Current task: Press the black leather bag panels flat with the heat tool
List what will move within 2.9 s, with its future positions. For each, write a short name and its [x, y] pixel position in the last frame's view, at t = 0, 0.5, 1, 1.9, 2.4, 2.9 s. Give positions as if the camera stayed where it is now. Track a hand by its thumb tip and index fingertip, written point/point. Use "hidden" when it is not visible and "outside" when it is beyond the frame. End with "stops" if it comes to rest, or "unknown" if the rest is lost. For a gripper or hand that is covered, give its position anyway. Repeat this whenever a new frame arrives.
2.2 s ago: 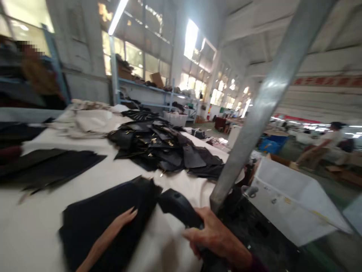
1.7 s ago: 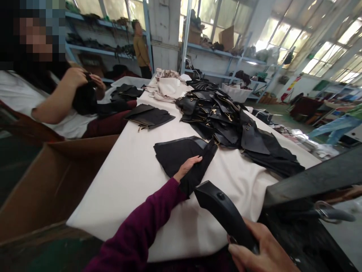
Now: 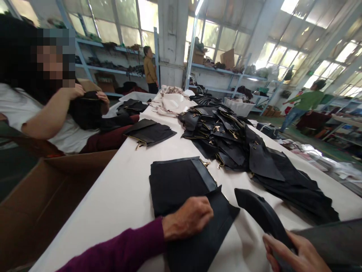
black curved handheld heat tool: [263, 215] [246, 217] [225, 219] [233, 226] hidden hidden
black leather zippered bag panel: [189, 208] [185, 204] [177, 229] [177, 258] [184, 182] [181, 197]
left hand: [208, 209]/[208, 215] [188, 163]/[186, 161] [184, 190]/[193, 187] [185, 203]/[195, 199] [160, 159]/[153, 161] [159, 229]/[157, 230]

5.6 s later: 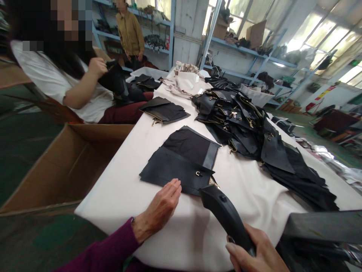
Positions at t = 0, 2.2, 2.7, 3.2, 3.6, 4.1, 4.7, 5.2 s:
black curved handheld heat tool: [227, 215] hidden hidden hidden [219, 178] [243, 183] [222, 188] [257, 192]
black leather zippered bag panel: [181, 160] [181, 163] [181, 164] [177, 176] [179, 176] [183, 181] [181, 183] [179, 178]
left hand: [175, 195]/[184, 188] [175, 166]/[175, 168] [193, 164]/[193, 166] [195, 161]/[199, 163] [196, 166]/[202, 164] [198, 169]/[203, 168] [197, 169]/[202, 168] [191, 175]/[193, 175]

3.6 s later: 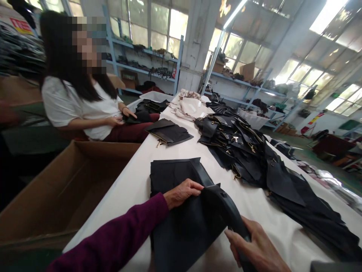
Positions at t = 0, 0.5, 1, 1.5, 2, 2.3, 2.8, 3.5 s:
black curved handheld heat tool: [229, 213] [255, 221] [232, 225] [273, 235] [292, 265] [260, 260] [245, 241] [276, 258]
black leather zippered bag panel: [184, 208] [188, 214] [186, 216] [183, 209] [190, 184] [188, 184] [185, 185] [190, 191]
left hand: [202, 196]/[208, 193] [205, 200]/[209, 198] [203, 199]/[207, 197] [197, 207]/[199, 206] [206, 227]/[202, 230] [205, 228]/[202, 229] [203, 232]/[200, 233] [191, 244]/[196, 242]
right hand: [224, 225]/[232, 238] [253, 239]/[266, 267] [231, 245]/[238, 253] [267, 253]/outside outside outside [242, 259]/outside outside

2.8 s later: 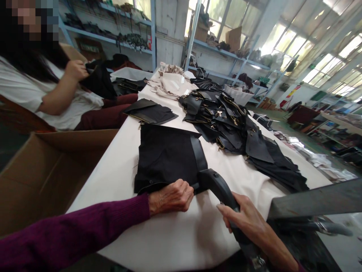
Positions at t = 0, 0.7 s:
black curved handheld heat tool: [222, 192] [245, 199]
black leather zippered bag panel: [170, 159] [176, 163]
left hand: [189, 193]/[187, 194] [179, 204]/[183, 202]
right hand: [219, 204]/[226, 212] [244, 219]/[256, 243]

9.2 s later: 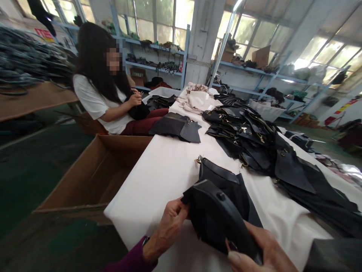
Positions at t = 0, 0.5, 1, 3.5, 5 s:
black curved handheld heat tool: hidden hidden [235, 197] [254, 219] [297, 234]
black leather zippered bag panel: [221, 202] [210, 205] [211, 212] [217, 226] [220, 223]
left hand: [193, 203]/[197, 210] [180, 174]/[184, 173] [201, 181]/[207, 168] [210, 180]/[211, 178] [232, 183]/[230, 186]

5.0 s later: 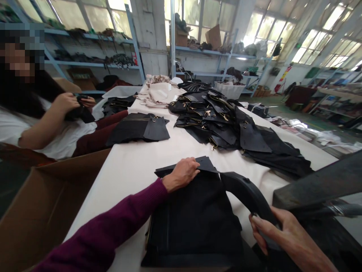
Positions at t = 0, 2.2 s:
black curved handheld heat tool: [253, 199] [275, 225]
black leather zippered bag panel: [193, 215] [178, 177]
left hand: [199, 171]/[199, 174] [188, 210]/[193, 211]
right hand: [250, 213]/[262, 237] [277, 250]/outside

